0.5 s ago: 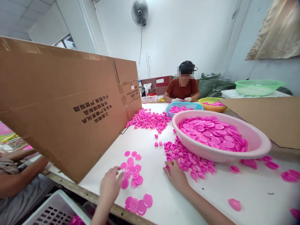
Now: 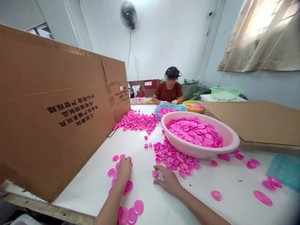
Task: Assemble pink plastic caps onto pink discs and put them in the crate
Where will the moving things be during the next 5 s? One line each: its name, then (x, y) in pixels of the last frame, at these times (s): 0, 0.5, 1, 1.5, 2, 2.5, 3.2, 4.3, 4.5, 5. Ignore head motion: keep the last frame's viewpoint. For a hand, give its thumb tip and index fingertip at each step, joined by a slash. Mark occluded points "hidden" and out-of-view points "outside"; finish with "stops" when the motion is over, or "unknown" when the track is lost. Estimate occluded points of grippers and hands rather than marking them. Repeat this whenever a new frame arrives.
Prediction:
pink plastic disc: (130, 161) (154, 171) (154, 174) (155, 185) (155, 186) hidden hidden hidden hidden hidden
pink plastic disc: (127, 173) (127, 173) (127, 173) (127, 173) (127, 173) (127, 173) (131, 168) (150, 171) (150, 175) (151, 176)
pink plastic cap: hidden hidden hidden hidden hidden hidden (157, 169) (150, 178) (149, 179) hidden
left hand: (131, 163)/(130, 161) (153, 165)/(154, 165) (153, 168)/(153, 170) (154, 162)/(154, 160) (155, 161)/(156, 163) (80, 201)/(75, 213) (129, 165)/(129, 165) (149, 167)/(149, 168) (149, 170)/(149, 172) (151, 171)/(150, 177)
right hand: (156, 179)/(153, 168) (155, 168)/(153, 167) (154, 170)/(155, 174) (154, 178)/(157, 179) (155, 179)/(157, 180) (157, 178)/(153, 167) (158, 171)/(154, 165) (156, 167)/(153, 166) (154, 173)/(150, 170) (156, 176)/(152, 175)

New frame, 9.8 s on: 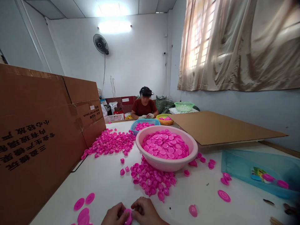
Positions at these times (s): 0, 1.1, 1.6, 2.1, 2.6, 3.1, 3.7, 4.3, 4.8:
pink plastic disc: (128, 216) (127, 217) (126, 217) (126, 217) (125, 217) (125, 219) (125, 213) (125, 221) (127, 223)
right hand: (135, 213)/(132, 209) (134, 216)/(132, 210) (133, 215)/(131, 209) (134, 215)/(132, 209) (134, 215)/(132, 209) (134, 214)/(132, 209) (124, 214)/(128, 211) (127, 219)/(129, 216) (130, 221)/(129, 217)

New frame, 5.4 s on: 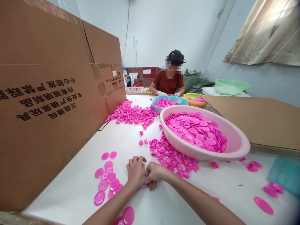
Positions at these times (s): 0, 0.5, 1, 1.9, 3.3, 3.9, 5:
pink plastic disc: (113, 155) (113, 155) (113, 155) (129, 163) (143, 180) (135, 185) hidden
pink plastic cap: hidden hidden hidden (144, 181) (143, 182) (136, 188) hidden
left hand: (142, 164)/(145, 162) (141, 168)/(140, 174) (70, 198)/(64, 193) (126, 160)/(129, 162) (143, 162)/(142, 163) (135, 171)/(134, 174) (112, 166)/(114, 163)
right hand: (147, 184)/(148, 182) (141, 184)/(141, 181) (150, 163)/(151, 150) (147, 177)/(147, 167) (144, 180)/(146, 179) (140, 189)/(141, 193) (151, 180)/(146, 175)

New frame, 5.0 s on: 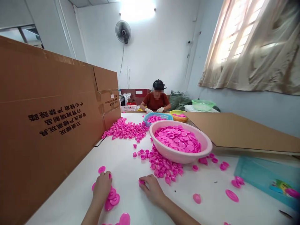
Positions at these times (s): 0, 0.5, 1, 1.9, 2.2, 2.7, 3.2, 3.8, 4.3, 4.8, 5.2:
pink plastic disc: (109, 177) (138, 175) (141, 182) (140, 183) (143, 185) (143, 184) (143, 183) (143, 179) (137, 186) hidden hidden
pink plastic disc: hidden hidden (119, 190) (119, 190) (119, 190) (119, 190) (119, 190) (119, 190) (119, 190) (119, 190) (139, 190)
left hand: (109, 177)/(110, 175) (136, 170)/(137, 170) (140, 175)/(140, 178) (139, 176)/(139, 178) (141, 170)/(140, 166) (141, 169)/(142, 168) (143, 169)/(143, 180) (143, 166)/(140, 176) (138, 174)/(135, 184) outside (133, 171)/(135, 165)
right hand: (144, 185)/(140, 181) (146, 173)/(143, 169) (141, 177)/(142, 180) (141, 179)/(142, 182) (142, 178)/(143, 182) (143, 181)/(143, 179) (142, 179)/(142, 180) (141, 177)/(142, 177) (136, 189)/(137, 185) (132, 188)/(124, 185) (140, 191)/(137, 192)

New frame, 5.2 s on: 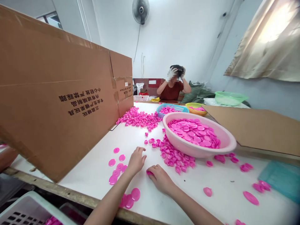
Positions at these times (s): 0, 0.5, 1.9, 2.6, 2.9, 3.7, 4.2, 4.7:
pink plastic disc: (150, 173) (161, 166) (158, 171) (159, 175) (161, 175) hidden hidden hidden
pink plastic cap: hidden (153, 155) (158, 173) hidden hidden hidden hidden hidden
pink plastic disc: (122, 157) (122, 157) (122, 157) (122, 157) (122, 157) (122, 157) (140, 162) (156, 174)
pink plastic cap: hidden hidden hidden hidden hidden (156, 166) (156, 175) (157, 176)
left hand: (145, 156)/(146, 150) (155, 154)/(154, 153) (159, 161)/(157, 167) (157, 160)/(157, 161) (161, 161)/(159, 166) (120, 158)/(119, 155) (140, 157)/(141, 159) (154, 168)/(155, 170)
right hand: (151, 173)/(147, 173) (164, 163)/(160, 161) (158, 168)/(159, 167) (157, 171)/(159, 169) (157, 171)/(158, 174) (156, 165)/(153, 164) (156, 164)/(153, 168) (158, 170)/(157, 173)

